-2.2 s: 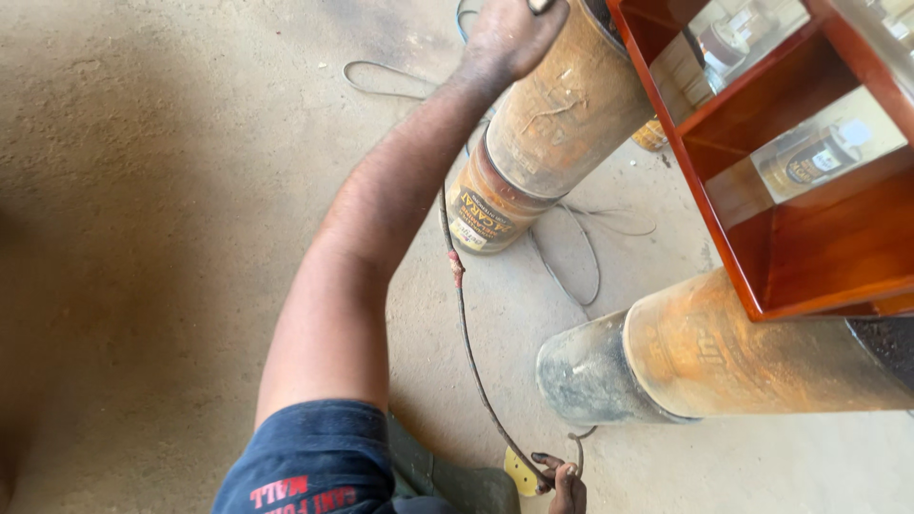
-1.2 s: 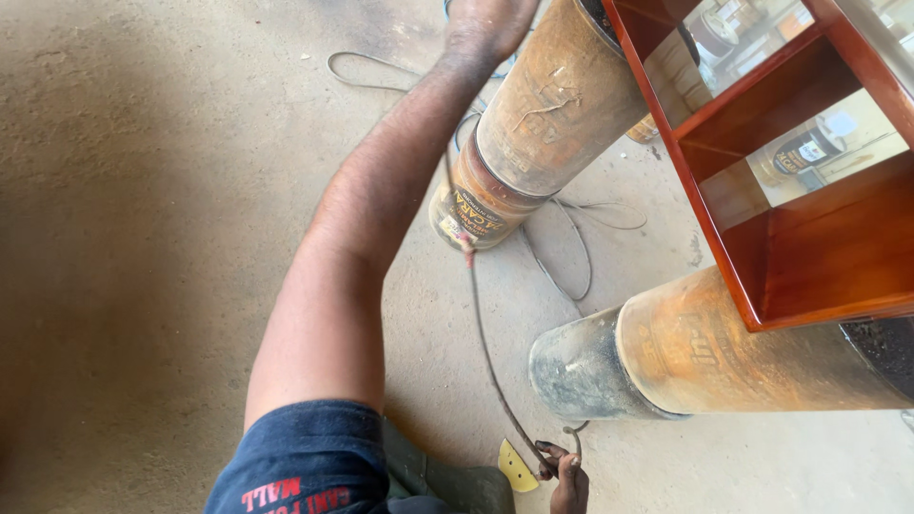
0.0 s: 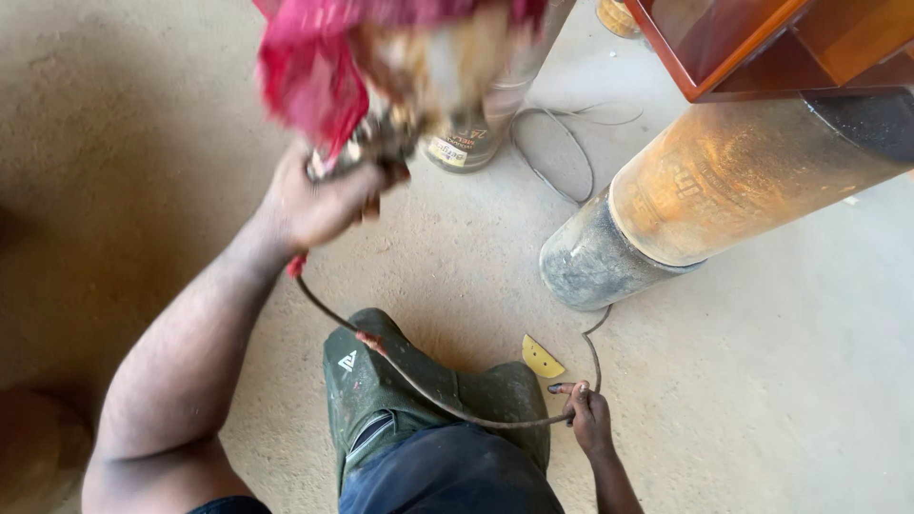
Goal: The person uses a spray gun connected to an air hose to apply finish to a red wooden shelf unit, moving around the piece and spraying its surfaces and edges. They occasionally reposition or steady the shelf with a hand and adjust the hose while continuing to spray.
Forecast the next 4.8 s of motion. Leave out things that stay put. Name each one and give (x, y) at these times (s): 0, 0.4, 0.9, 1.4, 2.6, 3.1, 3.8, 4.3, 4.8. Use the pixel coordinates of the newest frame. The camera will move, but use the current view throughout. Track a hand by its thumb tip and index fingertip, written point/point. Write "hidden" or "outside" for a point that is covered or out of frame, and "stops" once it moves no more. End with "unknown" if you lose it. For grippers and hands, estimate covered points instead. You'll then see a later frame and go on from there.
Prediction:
spray gun with white cup and pink cloth: (407, 86) (395, 107) (656, 136) (723, 143) (851, 156) (864, 131) (882, 129) hidden hidden
air hose with red taped joints: (450, 410) (453, 422) (492, 428) (494, 433) (527, 427) (547, 424) (558, 431) stops
left hand: (383, 176)/(398, 166) (383, 211)/(403, 208) (598, 221)/(609, 189) (671, 196)/(669, 184) (889, 167)/(865, 145) outside/(878, 128) outside/(888, 111) outside/(873, 114) unknown
right hand: (583, 384)/(559, 396) (590, 390)/(566, 398) (606, 401)/(581, 409) (612, 414)/(586, 417) (646, 440)/(613, 442) (664, 453)/(624, 458) (683, 459)/(642, 472) stops

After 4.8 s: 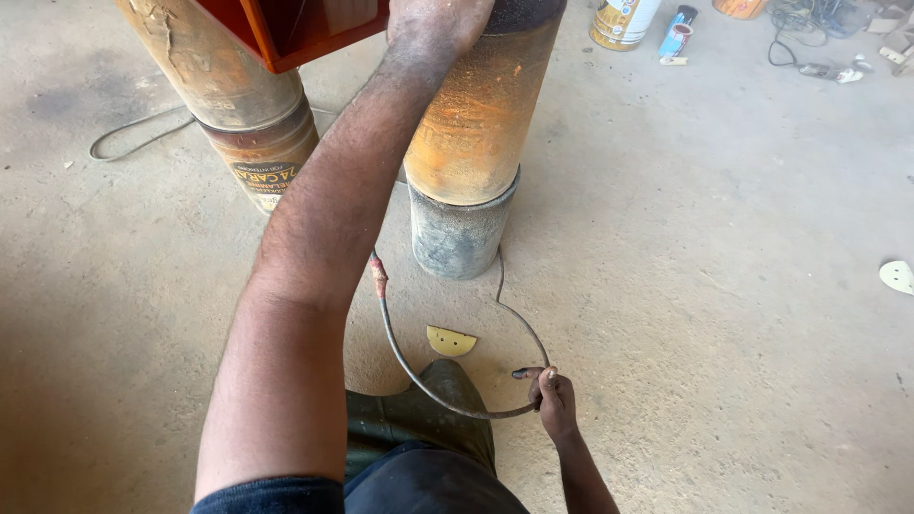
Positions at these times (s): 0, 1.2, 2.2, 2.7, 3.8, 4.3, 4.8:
spray gun with white cup and pink cloth: hidden hidden outside outside outside (598, 80) (424, 297)
air hose with red taped joints: (437, 400) (466, 381) (478, 364) (480, 362) (488, 365) (453, 423) (542, 439)
right hand: (553, 371)/(532, 398) (566, 360)/(545, 386) (581, 368)/(550, 389) (583, 371)/(550, 386) (584, 372)/(553, 390) (582, 380)/(551, 393) (563, 362)/(539, 377)

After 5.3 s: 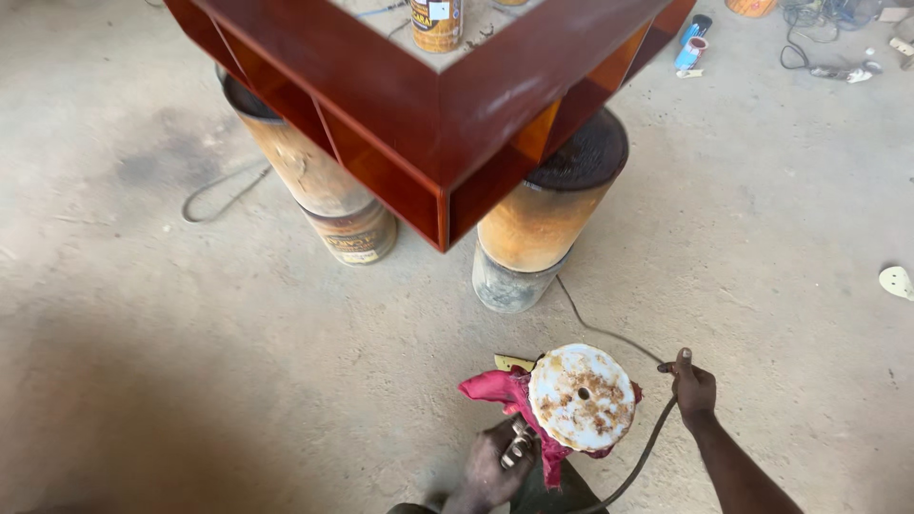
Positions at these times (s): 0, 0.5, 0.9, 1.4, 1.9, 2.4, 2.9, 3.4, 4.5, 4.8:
spray gun with white cup and pink cloth: (564, 407) (671, 318) (819, 212) (895, 49) outside outside outside outside outside outside
air hose with red taped joints: (646, 454) (763, 417) (884, 364) (909, 182) (831, 55) outside outside outside outside outside
left hand: (530, 450)/(531, 434) (643, 391)/(650, 368) (821, 279)/(799, 264) (858, 103)/(835, 95) outside outside outside outside outside outside
right hand: (681, 342)/(660, 365) (802, 281)/(779, 322) (887, 213)/(842, 248) (873, 52)/(836, 88) outside outside outside outside outside outside

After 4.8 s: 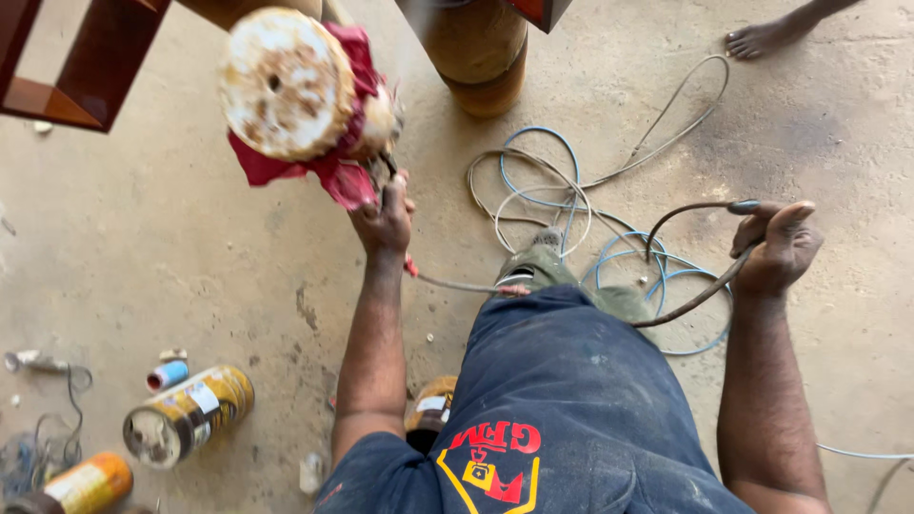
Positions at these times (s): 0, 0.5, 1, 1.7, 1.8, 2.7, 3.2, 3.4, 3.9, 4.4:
spray gun with white cup and pink cloth: (336, 121) (378, 118) (435, 141) (393, 71) (366, 83) (321, 18) (268, 13) (289, 31) (477, 261) (594, 270)
air hose with red taped joints: (650, 323) (758, 268) (845, 214) (798, 154) (798, 145) (733, 158) (680, 167) (692, 176) (803, 159) (900, 150)
left hand: (395, 174)/(384, 163) (451, 168)/(461, 176) (506, 172)/(523, 184) (441, 110)/(444, 118) (420, 107)/(422, 109) (327, 1)/outside (323, 16)/(331, 26) (370, 82)/(379, 87) (568, 227)/(551, 212) (674, 269)/(656, 259)
right hand: (809, 204)/(741, 218) outside/(854, 155) outside/(910, 79) outside/(879, 3) outside/(867, 5) outside/(826, 44) outside/(798, 36) outside/(796, 29) outside outside

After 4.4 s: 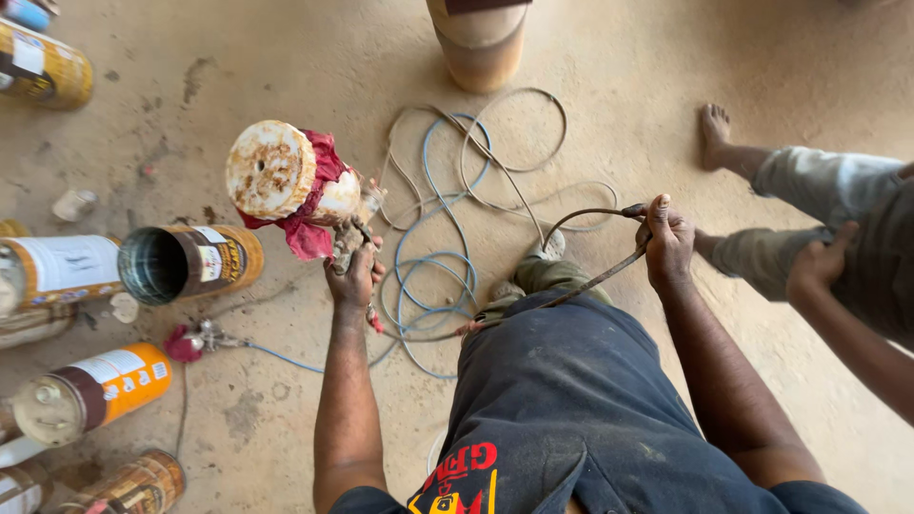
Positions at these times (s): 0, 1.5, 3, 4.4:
spray gun with white cup and pink cloth: (311, 193) (431, 212) outside outside
air hose with red taped joints: (550, 304) (742, 200) (768, 65) outside
left hand: (366, 245)/(366, 231) (495, 212)/(493, 203) outside outside
right hand: (664, 198)/(633, 215) (833, 49)/(788, 102) outside outside

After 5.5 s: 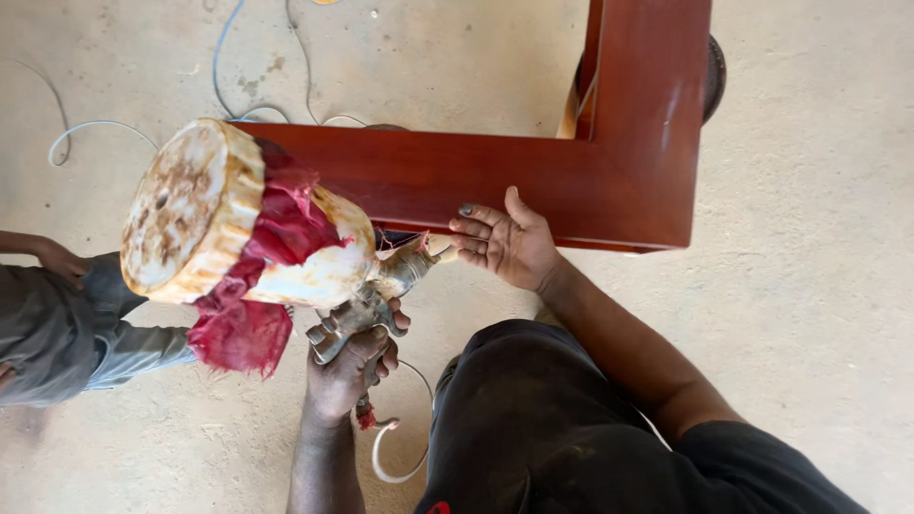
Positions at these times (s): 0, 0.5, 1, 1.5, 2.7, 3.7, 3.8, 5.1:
spray gun with white cup and pink cloth: (293, 250) (130, 350) outside (26, 347) (411, 242) (165, 253) (213, 257) (72, 319)
air hose with red taped joints: (388, 477) outside (318, 464) (318, 505) (371, 493) (337, 513) outside outside
left hand: (375, 334)/(388, 307) (230, 430)/(252, 382) outside (50, 381)/(68, 366) (427, 260)/(429, 259) (175, 291)/(187, 292) (226, 294)/(236, 292) (148, 397)/(128, 391)
right hand: (523, 179)/(471, 205) (345, 513)/(311, 493) (419, 483)/(424, 470) (450, 492)/(451, 482) outside (469, 500)/(469, 502) (477, 504)/(477, 507) (449, 437)/(454, 388)

